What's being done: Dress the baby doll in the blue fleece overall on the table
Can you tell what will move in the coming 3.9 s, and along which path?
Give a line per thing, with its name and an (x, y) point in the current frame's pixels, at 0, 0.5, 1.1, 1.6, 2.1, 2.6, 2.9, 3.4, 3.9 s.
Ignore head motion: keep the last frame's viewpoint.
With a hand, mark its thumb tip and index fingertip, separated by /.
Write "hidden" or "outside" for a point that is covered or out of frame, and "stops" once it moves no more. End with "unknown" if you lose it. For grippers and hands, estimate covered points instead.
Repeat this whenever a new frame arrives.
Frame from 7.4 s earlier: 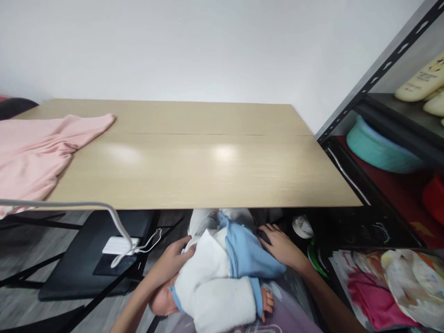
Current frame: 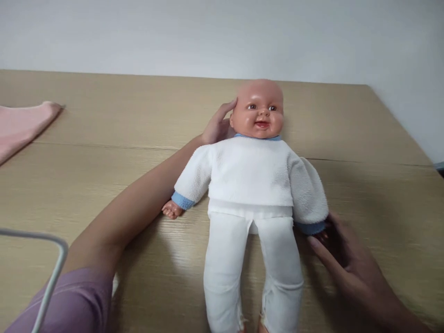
left hand: (239, 96)/(257, 100) (237, 96)/(259, 109) (242, 102)/(259, 107) (243, 115)/(248, 106) (244, 123)/(246, 107) (246, 120)/(248, 110) (247, 119)/(251, 110) (251, 119)/(259, 117) (251, 118)/(259, 118)

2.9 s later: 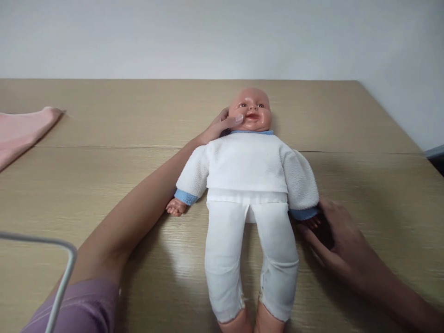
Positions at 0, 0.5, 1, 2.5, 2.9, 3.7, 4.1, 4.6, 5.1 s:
baby doll in white top: (248, 185) (248, 185) (248, 185) (258, 193) stops
blue fleece overall: hidden hidden hidden hidden (275, 309) outside hidden hidden hidden
left hand: (241, 116)/(245, 108) (244, 115)/(253, 114) (244, 114)/(253, 114) (163, 133)/(162, 165) outside outside outside unknown
right hand: (302, 226)/(301, 205) (303, 226)/(301, 204) (305, 227)/(302, 203) outside outside outside/(300, 316) unknown

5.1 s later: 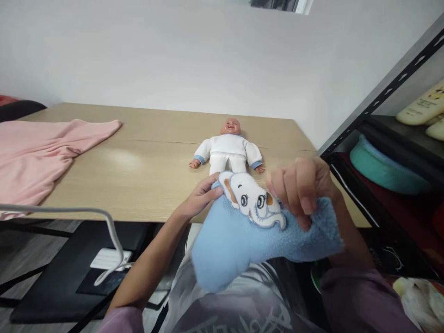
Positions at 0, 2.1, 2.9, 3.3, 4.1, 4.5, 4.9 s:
blue fleece overall: (253, 231) (229, 208) (233, 205) (227, 203) (230, 180) (231, 187) (230, 194)
left hand: (224, 190)/(228, 188) (236, 184)/(231, 181) (219, 218)/(219, 205) (220, 188)/(225, 190) (217, 171)/(216, 183) (223, 183)/(222, 176) (219, 192)/(213, 197)
right hand: (305, 217)/(290, 206) (240, 223)/(245, 206) (236, 209)/(223, 191) (241, 211)/(227, 196) (238, 184)/(229, 181) (225, 187)/(225, 184) (223, 195)/(223, 195)

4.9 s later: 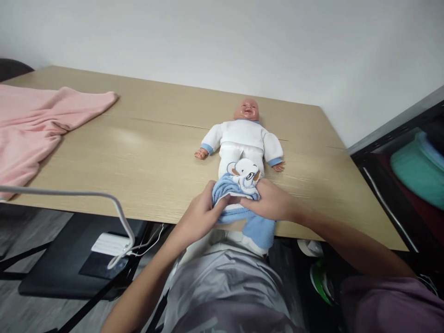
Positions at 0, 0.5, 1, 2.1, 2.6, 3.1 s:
blue fleece overall: (244, 199) (241, 206) (241, 208) (244, 191) (245, 184) hidden
left hand: (230, 195)/(222, 199) (225, 208)/(217, 204) (223, 212)/(218, 206) (218, 191)/(216, 182) (222, 184)/(221, 169) (241, 163)/(235, 154)
right hand: (236, 199)/(235, 199) (236, 203)/(242, 206) (237, 207)/(235, 204) (238, 193)/(239, 188) (256, 182)/(250, 161) unknown

